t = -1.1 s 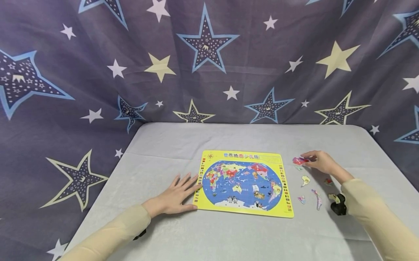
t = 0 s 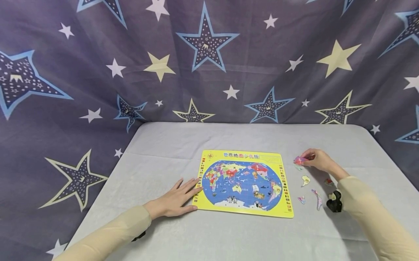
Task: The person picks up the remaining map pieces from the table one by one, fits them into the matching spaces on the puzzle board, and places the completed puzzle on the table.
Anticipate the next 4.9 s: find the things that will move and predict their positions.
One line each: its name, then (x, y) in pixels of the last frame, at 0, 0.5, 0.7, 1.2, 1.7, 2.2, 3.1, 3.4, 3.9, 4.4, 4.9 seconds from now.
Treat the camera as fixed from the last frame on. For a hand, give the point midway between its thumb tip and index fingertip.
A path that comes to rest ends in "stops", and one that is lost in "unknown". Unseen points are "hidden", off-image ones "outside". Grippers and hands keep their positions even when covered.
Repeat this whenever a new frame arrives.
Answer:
large red-pink map piece: (300, 160) (300, 159) (298, 157) (286, 158) (270, 162) (261, 166) stops
right hand: (297, 161) (298, 156) (297, 154) (285, 156) (269, 161) (261, 163) (257, 165) (256, 166) (255, 167) (256, 167) (263, 165)

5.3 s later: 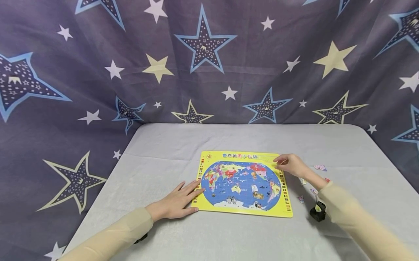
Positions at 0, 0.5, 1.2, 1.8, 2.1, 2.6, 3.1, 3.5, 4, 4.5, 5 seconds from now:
pale pink map piece: (321, 167) (321, 167) (321, 167) (321, 167) (321, 167) (320, 167) (320, 167) (320, 168) (321, 168) (320, 167) (313, 165)
right hand: (270, 164) (287, 163) (308, 164) (313, 166) (314, 166) (314, 166) (314, 167) (315, 168) (317, 169) (316, 166) (308, 163)

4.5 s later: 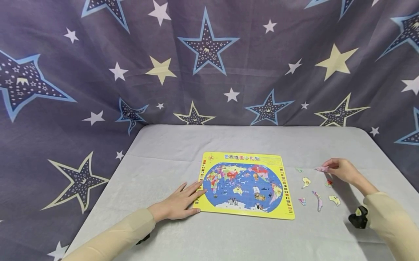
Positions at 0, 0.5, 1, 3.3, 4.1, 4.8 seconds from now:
pale pink map piece: (322, 169) (315, 166) (303, 165) (265, 172) (263, 174) (262, 174)
right hand: (318, 168) (310, 165) (300, 164) (263, 171) (259, 173) (259, 174)

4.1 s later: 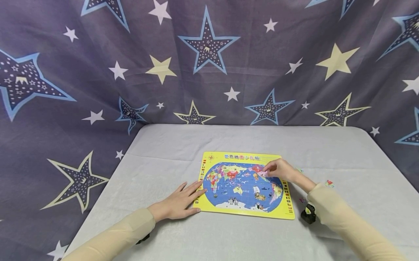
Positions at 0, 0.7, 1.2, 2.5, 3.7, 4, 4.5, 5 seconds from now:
right hand: (259, 173) (259, 174) (259, 174) (259, 175) (283, 168) (289, 167) (293, 169) (294, 169)

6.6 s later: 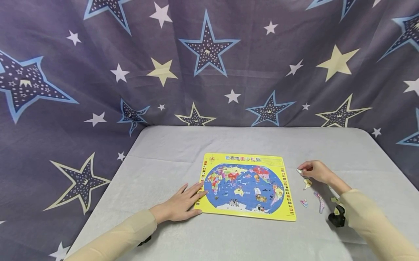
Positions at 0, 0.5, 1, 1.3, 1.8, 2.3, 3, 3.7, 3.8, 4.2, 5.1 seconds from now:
small green map piece: (300, 171) (299, 172) (296, 171) (290, 171) (279, 174) (270, 177) (265, 180) stops
right hand: (295, 171) (295, 173) (292, 171) (286, 171) (275, 173) (266, 177) (262, 179) stops

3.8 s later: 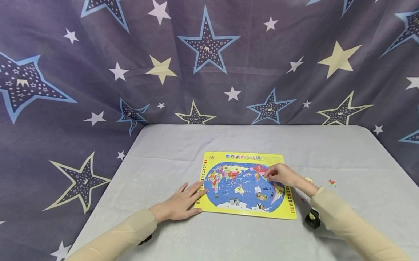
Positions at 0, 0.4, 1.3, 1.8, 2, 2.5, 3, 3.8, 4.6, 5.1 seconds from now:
right hand: (261, 177) (262, 177) (264, 178) (274, 176) (281, 175) (292, 175) (306, 175) (324, 178) (326, 183) (325, 183)

